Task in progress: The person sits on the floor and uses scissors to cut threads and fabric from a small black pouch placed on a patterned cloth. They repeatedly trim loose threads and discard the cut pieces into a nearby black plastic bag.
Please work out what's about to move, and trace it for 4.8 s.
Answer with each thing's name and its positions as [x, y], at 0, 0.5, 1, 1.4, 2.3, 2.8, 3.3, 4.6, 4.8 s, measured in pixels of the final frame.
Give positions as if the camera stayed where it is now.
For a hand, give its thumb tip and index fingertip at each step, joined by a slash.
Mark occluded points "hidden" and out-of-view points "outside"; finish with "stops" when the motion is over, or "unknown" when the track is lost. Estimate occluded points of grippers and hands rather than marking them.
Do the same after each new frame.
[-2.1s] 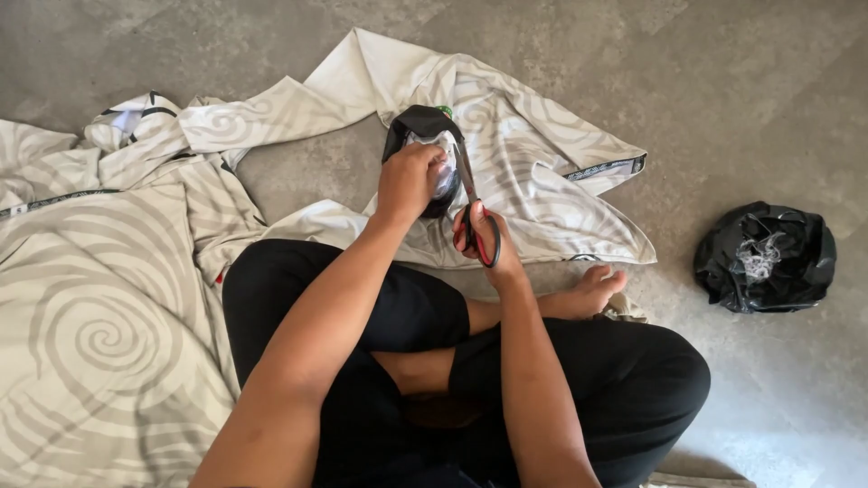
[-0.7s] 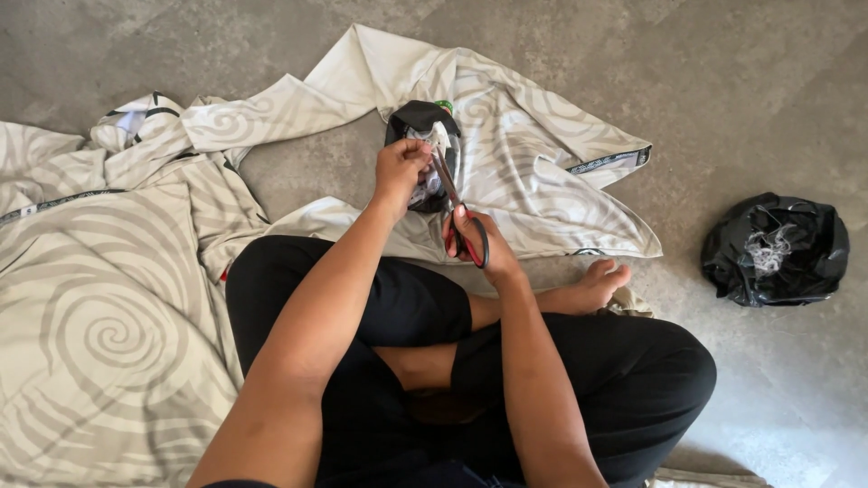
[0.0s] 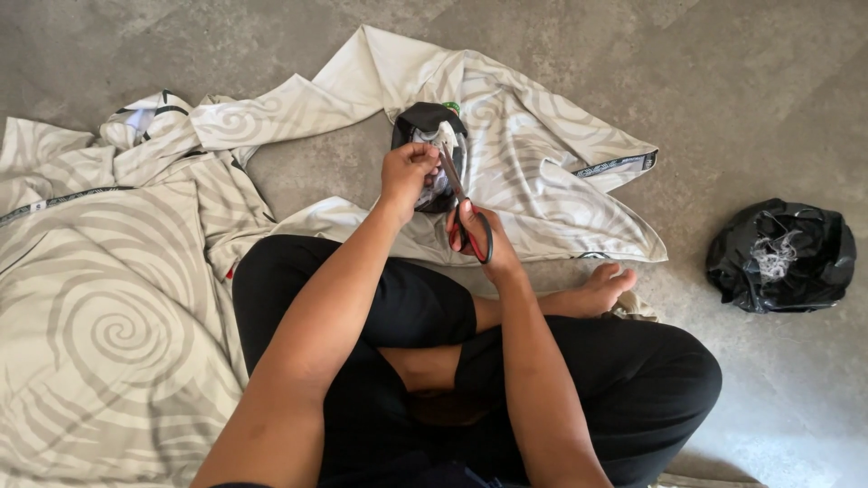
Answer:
red and black scissors: [461, 199] [461, 202] [461, 198] [462, 197] [502, 182] [547, 211] outside [782, 316] [778, 309]
left hand: [436, 152]/[437, 152] [433, 150]/[436, 152] [438, 154]/[440, 156] [440, 159]/[440, 158] [428, 149]/[433, 153] [454, 180]/[455, 178] [666, 246]/[665, 251] [720, 251]/[728, 248] [639, 245]/[644, 241]
right hand: [460, 197]/[442, 227] [457, 202]/[448, 228] [463, 196]/[447, 225] [466, 194]/[446, 223] [502, 184]/[474, 205] [547, 207]/[516, 224] outside/[816, 271] [778, 286]/[768, 282] [759, 275]/[759, 276]

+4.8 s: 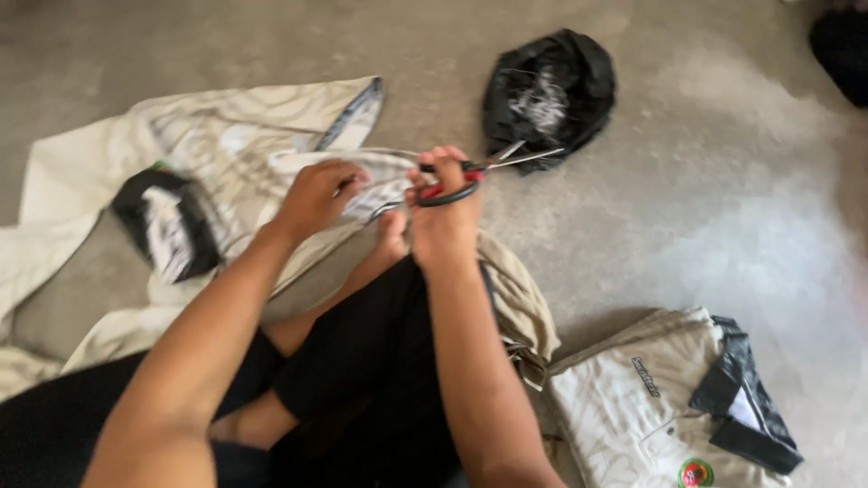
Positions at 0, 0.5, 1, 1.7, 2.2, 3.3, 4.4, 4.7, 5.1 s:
red and black scissors: [477, 171] [361, 178] [229, 227] [189, 243] [216, 232] [192, 235] [184, 249] [187, 246] [179, 245]
patterned shirt with pouch-like black collar: [167, 225] [167, 225] [149, 225] [148, 222] [160, 226] [180, 231] [188, 242] stops
left hand: [363, 184]/[366, 177] [159, 287]/[146, 263] [189, 283]/[139, 251] [174, 277]/[136, 251] [162, 264]/[159, 248] [118, 249]/[93, 222] [114, 231]/[113, 224] [123, 239]/[113, 222] [139, 237]/[123, 229]
right hand: [434, 153]/[446, 151] [319, 184]/[331, 172] [199, 256]/[215, 231] [158, 270]/[166, 243] [189, 264]/[201, 229] [169, 272]/[171, 232] [168, 271]/[181, 237] [164, 258]/[180, 250] [157, 266]/[174, 257]

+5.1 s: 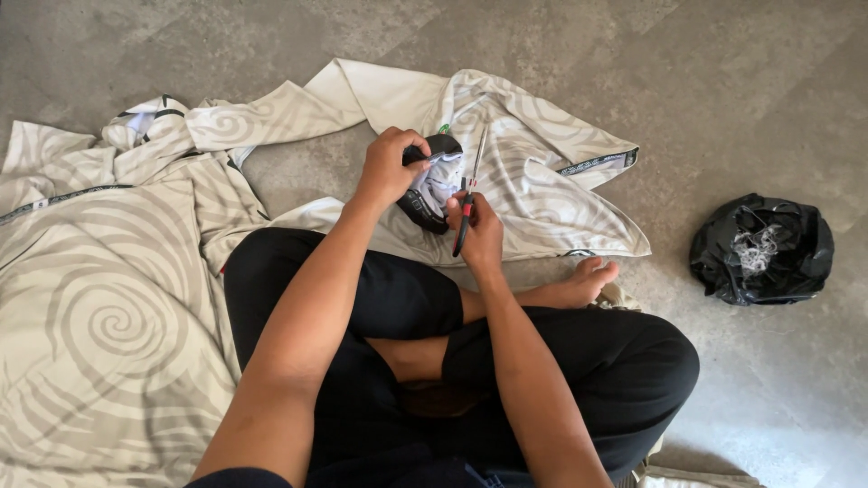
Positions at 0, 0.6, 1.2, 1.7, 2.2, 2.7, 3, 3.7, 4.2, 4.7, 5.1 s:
red and black scissors: [469, 194] [438, 211] [440, 209] [452, 204] [460, 199] [460, 200] [458, 201] [451, 206] [451, 206] [449, 208] [428, 216]
left hand: [426, 164]/[426, 153] [416, 146]/[414, 144] [419, 148]/[418, 147] [414, 142]/[413, 143] [412, 154]/[408, 152] [412, 163]/[407, 162] [416, 162]/[409, 163] [403, 151]/[404, 148] [413, 155]/[412, 154] [417, 154]/[411, 155] [401, 145]/[394, 146]
right hand: [449, 199]/[452, 198] [439, 213]/[415, 237] [444, 208]/[418, 237] [456, 202]/[431, 227] [458, 198]/[435, 219] [457, 198]/[436, 220] [454, 200]/[434, 221] [442, 205]/[427, 227] [441, 208]/[428, 229] [437, 209]/[425, 228] [430, 216]/[410, 242]

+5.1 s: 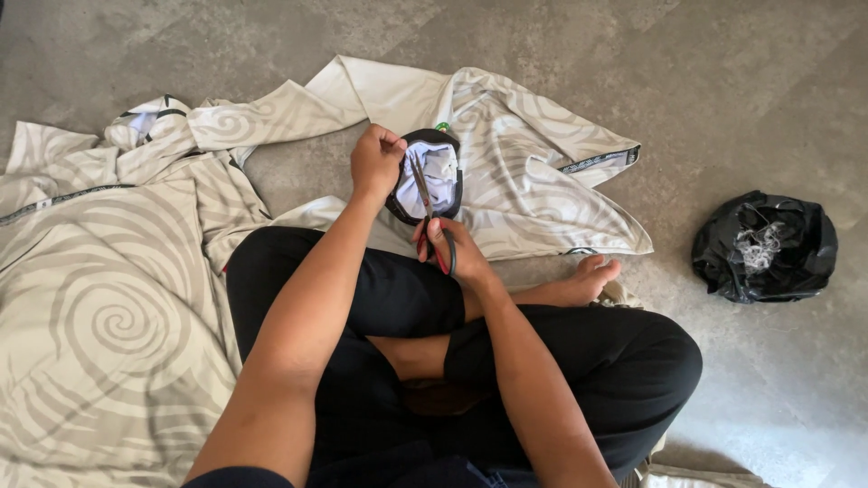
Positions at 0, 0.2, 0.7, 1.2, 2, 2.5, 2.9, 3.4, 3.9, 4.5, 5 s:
red and black scissors: [430, 214] [429, 214] [428, 211] [427, 211] [455, 198] [584, 203] [798, 296] [830, 340] [815, 327] [731, 263] [484, 213]
left hand: [402, 143]/[395, 145] [402, 145]/[399, 146] [404, 149]/[402, 151] [402, 147]/[400, 153] [403, 146]/[403, 150] [487, 177]/[484, 176] [690, 247]/[687, 241] [794, 254]/[798, 251] [797, 241]/[812, 247] [617, 245]/[644, 222] [374, 197]/[370, 149]
right hand: [432, 214]/[411, 240] [427, 215]/[409, 240] [424, 212]/[412, 237] [422, 214]/[412, 235] [452, 199]/[435, 217] [574, 201]/[555, 211] [803, 283]/[769, 270] [840, 339]/[820, 318] [821, 330]/[793, 304] [731, 243]/[709, 239] [480, 226]/[494, 203]

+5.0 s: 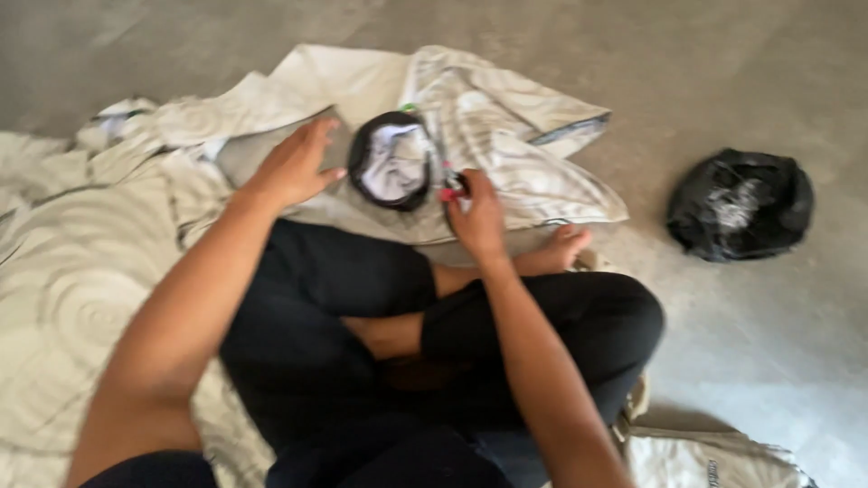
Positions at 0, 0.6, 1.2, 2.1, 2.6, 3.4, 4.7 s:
red and black scissors: [452, 183] [426, 171] [455, 164] [460, 170] [465, 169] [462, 170] [450, 171]
left hand: [340, 174]/[333, 126] [354, 156]/[341, 123] [327, 142]/[327, 121] [415, 185]/[402, 172] [409, 173]/[396, 169] [398, 160]/[396, 154] [397, 161]/[392, 157]
right hand: [449, 197]/[461, 172] [412, 183]/[433, 166] [432, 171]/[455, 163] [432, 174]/[446, 171] [438, 173]/[448, 171] [434, 173]/[448, 171] [431, 168]/[451, 165]

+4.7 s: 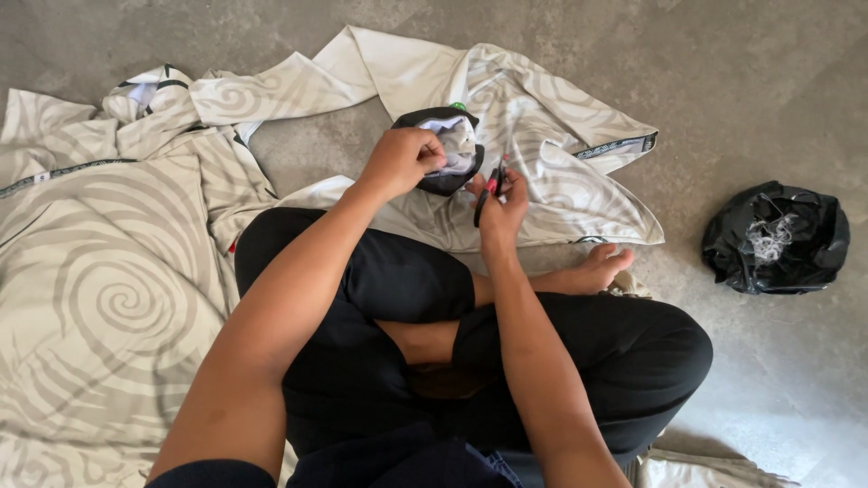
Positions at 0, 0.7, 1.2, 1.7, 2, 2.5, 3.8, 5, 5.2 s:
red and black scissors: [496, 179] [457, 198] [457, 198] [455, 195] [456, 194] [450, 199] [458, 196] [690, 209] [753, 229]
left hand: [444, 164]/[440, 159] [426, 132]/[423, 128] [425, 129]/[423, 127] [426, 132]/[426, 131] [424, 130]/[424, 128] [419, 123]/[416, 123] [421, 117]/[419, 118] [549, 169]/[538, 184] [635, 211]/[632, 216]
right hand: [479, 174]/[497, 172] [467, 202]/[433, 223] [464, 200]/[432, 223] [462, 199]/[433, 219] [465, 196]/[435, 219] [461, 206]/[427, 225] [471, 195]/[431, 210] [673, 211]/[661, 220] [746, 227]/[706, 218]

